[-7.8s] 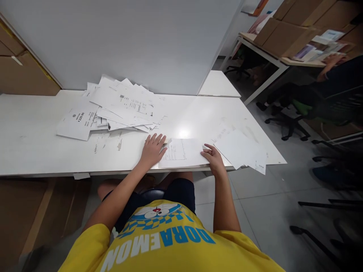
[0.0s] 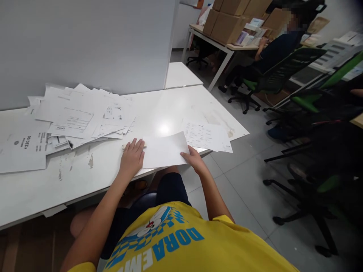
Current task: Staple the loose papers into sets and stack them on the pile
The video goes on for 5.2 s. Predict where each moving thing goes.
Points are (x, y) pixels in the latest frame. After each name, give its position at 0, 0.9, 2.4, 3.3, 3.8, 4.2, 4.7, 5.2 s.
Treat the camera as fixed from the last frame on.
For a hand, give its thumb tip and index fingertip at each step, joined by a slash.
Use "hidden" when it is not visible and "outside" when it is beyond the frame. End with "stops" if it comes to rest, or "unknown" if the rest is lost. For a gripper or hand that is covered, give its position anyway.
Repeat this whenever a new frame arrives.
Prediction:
blank-backed paper set: (164, 150) (91, 113) (97, 105) (97, 105) (97, 105) (97, 105) (97, 105) hidden
paper set with printed table: (201, 134) (201, 134) (175, 133) (171, 155) (173, 152) (162, 151) (163, 150) (100, 105)
left hand: (143, 152)/(144, 142) (140, 156)/(144, 147) (140, 151)/(143, 139) (157, 173)/(163, 166) (139, 154)/(140, 141) (141, 156)/(141, 142) (140, 155)/(142, 144) (138, 157)/(140, 146)
right hand: (180, 152)/(179, 146) (107, 116)/(108, 113) (189, 142)/(183, 142) (196, 157)/(192, 156) (190, 156)/(188, 152) (180, 153)/(177, 149) (184, 151)/(181, 148) (124, 112)/(121, 109)

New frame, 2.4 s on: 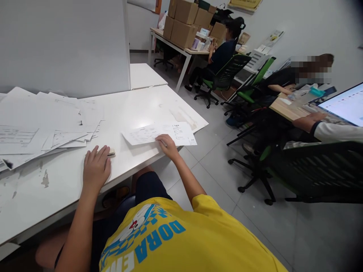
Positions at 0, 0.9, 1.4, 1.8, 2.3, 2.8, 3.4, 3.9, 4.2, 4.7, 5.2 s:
paper set with printed table: (146, 134) (143, 157) (146, 153) (134, 154) (134, 153) (50, 115) (67, 119) stops
printed form paper set: (183, 134) (183, 134) (183, 134) (183, 134) (183, 134) (183, 134) (177, 132) (163, 135) (156, 134) (131, 148) (131, 151)
left hand: (109, 159)/(110, 145) (130, 177)/(137, 169) (107, 162)/(107, 148) (111, 163)/(109, 149) (110, 163)/(111, 151) (107, 166)/(109, 154) (102, 161)/(107, 149) (105, 161)/(106, 146) (105, 162)/(106, 147) stops
right hand: (158, 141)/(153, 142) (167, 154)/(164, 154) (161, 154)/(159, 151) (151, 153)/(149, 150) (154, 150)/(152, 148) (84, 119)/(80, 117) (153, 138)/(156, 128) (167, 142)/(163, 135) (163, 139)/(157, 129) (120, 165)/(119, 154) (114, 178)/(118, 157)

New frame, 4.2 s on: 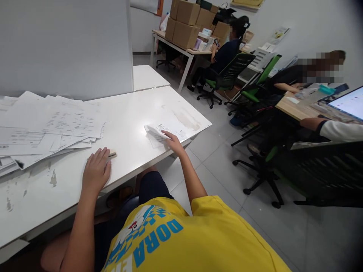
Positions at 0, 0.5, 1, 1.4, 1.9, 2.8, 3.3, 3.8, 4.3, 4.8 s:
beige stapler: (110, 155) (111, 157) (110, 156) (110, 155) (112, 156) (105, 157) (101, 157) (99, 158) (107, 157) (107, 156)
printed form paper set: (159, 135) (135, 149) (134, 152) (132, 153) (128, 154) (68, 140) (19, 128) stops
paper set with bold heading: hidden (165, 135) (165, 135) (165, 135) (165, 135) (165, 135) (167, 140) (159, 140) (129, 147) (136, 148)
left hand: (110, 163)/(110, 148) (109, 164)/(111, 151) (109, 164)/(111, 151) (110, 164)/(111, 151) (108, 164)/(113, 153) (79, 162)/(84, 159) (88, 160)/(90, 154) (85, 163)/(83, 151) (108, 164)/(106, 151) (106, 164)/(107, 151)
right hand: (166, 140)/(160, 131) (124, 166)/(123, 155) (118, 179)/(122, 158) (120, 178)/(121, 161) (130, 177)/(127, 163) unknown

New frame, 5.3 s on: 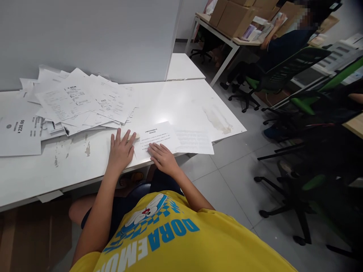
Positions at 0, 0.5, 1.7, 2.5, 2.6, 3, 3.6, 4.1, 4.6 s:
paper set with bold heading: (156, 139) (153, 139) (71, 100) stops
paper set with faint text: (194, 141) (194, 141) (194, 141) (189, 138) (186, 137) (184, 137) (182, 139) (166, 143) (161, 143)
right hand: (152, 157)/(147, 150) (156, 156)/(156, 142) (91, 109)/(83, 101) (187, 148)/(184, 140) (184, 148)/(181, 139) (184, 148)/(180, 140) (181, 144)/(174, 138) (164, 149)/(158, 145) (161, 151)/(155, 147)

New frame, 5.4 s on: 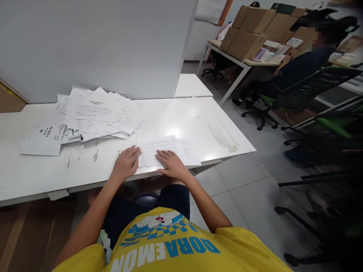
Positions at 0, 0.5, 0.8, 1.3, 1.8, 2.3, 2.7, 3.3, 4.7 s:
beige stapler: (137, 152) (131, 152) (129, 152) (129, 152) (129, 152) (129, 152) (129, 152) (129, 152) (138, 148)
paper set with bold heading: (92, 110) (92, 110) (92, 110) (92, 110) hidden hidden hidden (188, 129) (167, 153)
paper set with faint text: (158, 150) (164, 145) (160, 146) (117, 85) (91, 105) hidden hidden hidden hidden
bunch of printed papers: hidden hidden hidden hidden (86, 116) (124, 85) (205, 132) (216, 135) (201, 139)
left hand: (137, 159)/(143, 149) (124, 155)/(126, 144) (121, 154)/(125, 146) (113, 132)/(110, 119) (108, 125)/(104, 116) (99, 92)/(102, 89) (181, 132)/(186, 125) (192, 149)/(192, 139) (140, 154)/(138, 140)
right hand: (156, 170)/(154, 155) (172, 155)/(166, 154) (167, 150)/(171, 154) (107, 92)/(106, 94) (91, 104)/(93, 99) (169, 147)/(170, 138) (218, 145)/(209, 140) (227, 143)/(225, 142) (184, 163)/(181, 158)

